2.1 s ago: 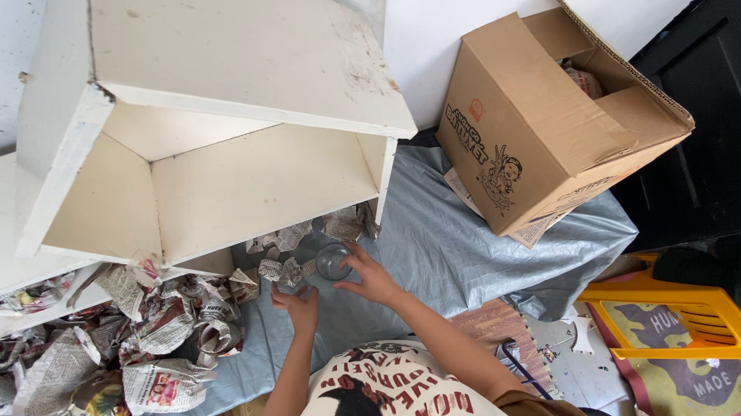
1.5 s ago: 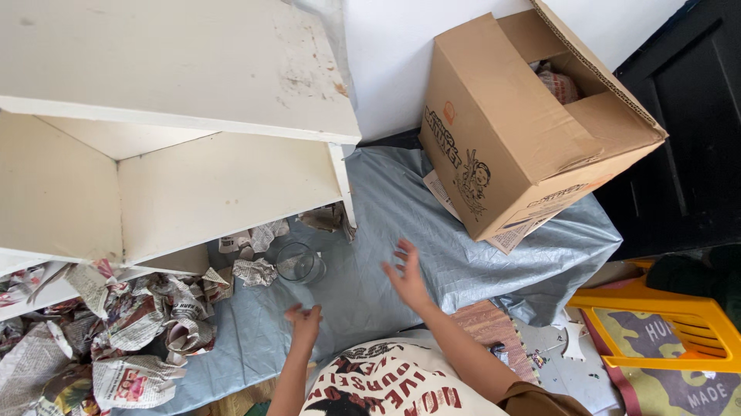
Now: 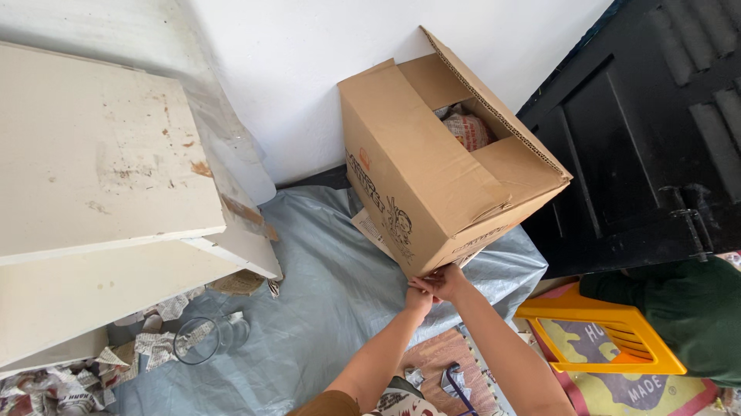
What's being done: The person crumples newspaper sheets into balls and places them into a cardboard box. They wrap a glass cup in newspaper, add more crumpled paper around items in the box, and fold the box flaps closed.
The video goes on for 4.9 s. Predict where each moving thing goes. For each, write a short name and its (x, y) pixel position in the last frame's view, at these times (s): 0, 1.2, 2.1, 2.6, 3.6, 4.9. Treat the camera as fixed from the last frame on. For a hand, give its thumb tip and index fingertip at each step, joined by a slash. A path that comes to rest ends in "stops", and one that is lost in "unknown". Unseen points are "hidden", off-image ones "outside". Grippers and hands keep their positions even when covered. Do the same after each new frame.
brown cardboard box: (440, 162) (450, 166) (436, 185) (432, 186) (400, 197) (400, 197)
newspaper sheet with pink photo: (373, 231) (364, 247) (353, 254) (358, 265) (303, 351) (321, 345)
left hand: (439, 275)/(441, 278) (369, 287)/(373, 297) (357, 281)/(360, 302) (358, 304)/(364, 321) outside outside
right hand: (437, 260)/(419, 271) (443, 259)/(425, 275) (411, 241)/(471, 227) (456, 217)/(474, 212) (282, 331)/(283, 298) (264, 303)/(267, 304)

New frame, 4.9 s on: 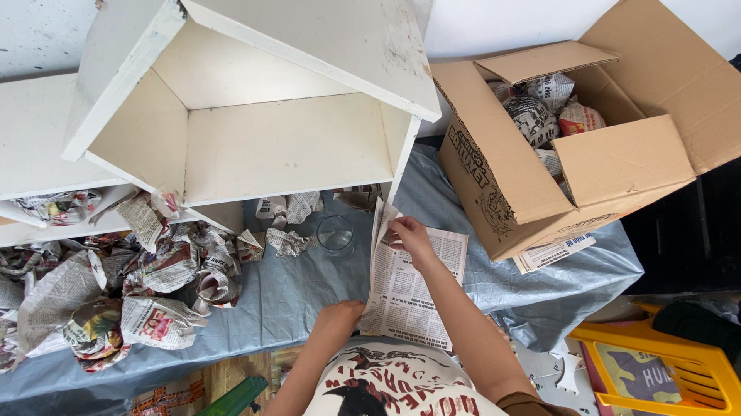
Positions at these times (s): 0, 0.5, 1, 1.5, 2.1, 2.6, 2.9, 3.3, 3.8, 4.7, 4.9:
newspaper sheet with pink photo: (415, 280) (422, 268) (384, 284) (362, 274) (345, 285) (363, 284) (372, 297) (379, 305) (394, 292) (405, 254) (408, 259)
left hand: (359, 317)/(362, 314) (369, 298)/(354, 258) (282, 238)/(295, 245) (223, 258)/(235, 263) (260, 275)/(211, 245) (362, 263)/(365, 245) (369, 255)/(374, 246) (381, 265)/(381, 254) (336, 241)/(342, 236) (176, 251)/(186, 252) (177, 249)/(185, 249)
right hand: (391, 221)/(390, 225) (419, 268)/(413, 255) (421, 368)/(404, 345) (471, 278)/(469, 260) (412, 235)/(413, 227) (395, 258)/(389, 245) (400, 258)/(397, 248) (397, 267)/(400, 253) (446, 249)/(439, 241) (450, 243)/(464, 210) (387, 248)/(386, 220)

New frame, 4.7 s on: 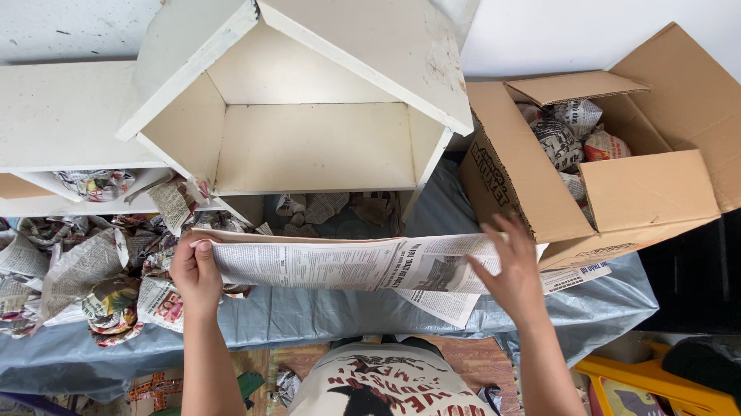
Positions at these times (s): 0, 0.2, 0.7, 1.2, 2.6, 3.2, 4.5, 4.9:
newspaper sheet with pink photo: (423, 266) (426, 270) (452, 275) (490, 264) (417, 285) (434, 202) (441, 133) (448, 103)
newspaper sheet with dense text: hidden hidden hidden hidden (297, 289) (314, 301) (184, 300) (109, 213)
left hand: (204, 240)/(213, 242) (206, 237)/(212, 238) (359, 275)/(350, 241) (372, 253)/(366, 238) (232, 238)/(232, 237) (242, 243)/(246, 249) (46, 288)/(62, 293) outside
right hand: (469, 259)/(486, 228) (406, 257)/(408, 229) (372, 259)/(371, 250) (390, 256)/(391, 252) (464, 313)/(462, 303) (449, 264)/(496, 246) (565, 134)/(575, 131) (597, 126)/(599, 120)

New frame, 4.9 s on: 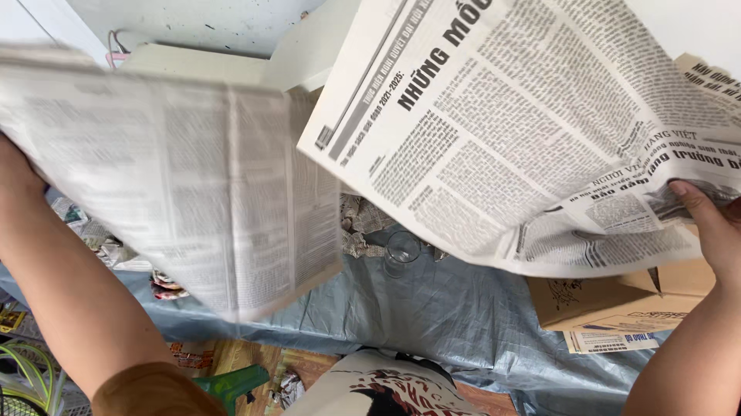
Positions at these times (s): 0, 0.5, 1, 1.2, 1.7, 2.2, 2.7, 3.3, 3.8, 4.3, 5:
clear glass cup: (401, 251) (401, 251) (401, 251) (401, 251) (401, 255) (402, 259) (403, 263) (473, 303) (423, 309) (415, 310) (443, 303)
newspaper sheet with pink photo: (521, 144) (548, 173) (497, 187) (459, 229) (408, 299) (457, 304) (452, 328) (408, 323) (405, 316) (408, 319) (437, 307)
newspaper sheet with dense text: (191, 185) (123, 79) (147, 91) (170, 94) stops
left hand: (23, 94)/(34, 101) (19, 45)/(1, 44) (136, 87)/(115, 70) (188, 161)/(186, 149) (287, 274)/(308, 274) (373, 296)/(349, 263) (354, 318)/(356, 307) (320, 290)/(322, 289) (302, 273)/(308, 272) (326, 305)/(338, 276) (395, 257)/(390, 251)
right hand: (678, 191)/(680, 185) (687, 219)/(684, 228) (647, 245)/(655, 240) (574, 278)/(578, 272) (448, 384)/(435, 364) (445, 246)/(445, 238) (415, 262)/(404, 249) (508, 321)/(488, 292) (442, 332)/(436, 304) (430, 339)/(421, 311) (456, 339)/(454, 312)

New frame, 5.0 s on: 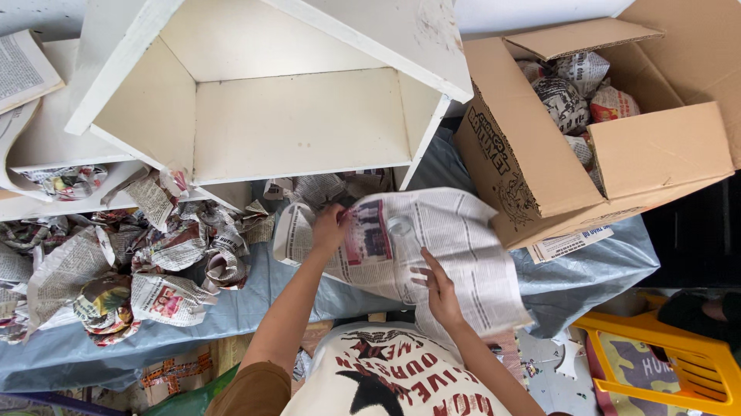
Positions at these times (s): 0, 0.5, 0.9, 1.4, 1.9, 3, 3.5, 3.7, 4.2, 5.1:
clear glass cup: (406, 252) (388, 237) (388, 240) (406, 243) hidden hidden hidden hidden hidden hidden
newspaper sheet with pink photo: (405, 252) (391, 248) (383, 248) (393, 243) (430, 247) (440, 254) (441, 249) (441, 242) (430, 231) (428, 232)
left hand: (351, 214)/(345, 210) (306, 269)/(266, 254) (273, 280)/(271, 286) (320, 267)/(329, 261) (401, 235)/(390, 202) (422, 235)/(401, 204) (419, 241)/(399, 211) (414, 242)/(386, 220) (397, 247)/(375, 230) (408, 272)/(420, 237)
right hand: (430, 278)/(422, 254) (400, 267)/(384, 245) (409, 262)/(396, 243) (424, 277)/(421, 248) (428, 265)/(424, 246) (438, 313)/(434, 306) (462, 289)/(453, 284) (448, 284)/(438, 266) (422, 277)/(429, 241) (433, 280)/(435, 243)

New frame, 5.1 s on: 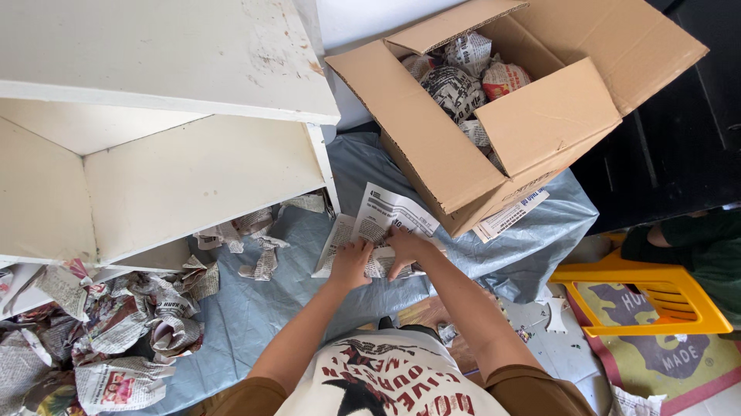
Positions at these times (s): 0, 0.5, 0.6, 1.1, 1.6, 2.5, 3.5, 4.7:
newspaper sheet with pink photo: (380, 235) (376, 246) (369, 256) (370, 256) (375, 242) (349, 256) (347, 253) (334, 249)
left hand: (369, 280)/(372, 243) (371, 285)/(362, 239) (373, 281)/(365, 240) (366, 278)/(363, 241) (365, 271)/(356, 235) (360, 280)/(330, 247) (363, 267)/(350, 260) (345, 252)/(336, 232)
right hand: (394, 281)/(389, 244) (386, 279)/(374, 250) (384, 281)/(374, 256) (390, 278)/(370, 239) (387, 233)/(378, 216) (343, 282)/(350, 237) (343, 267)/(349, 242) (331, 276)/(332, 226)

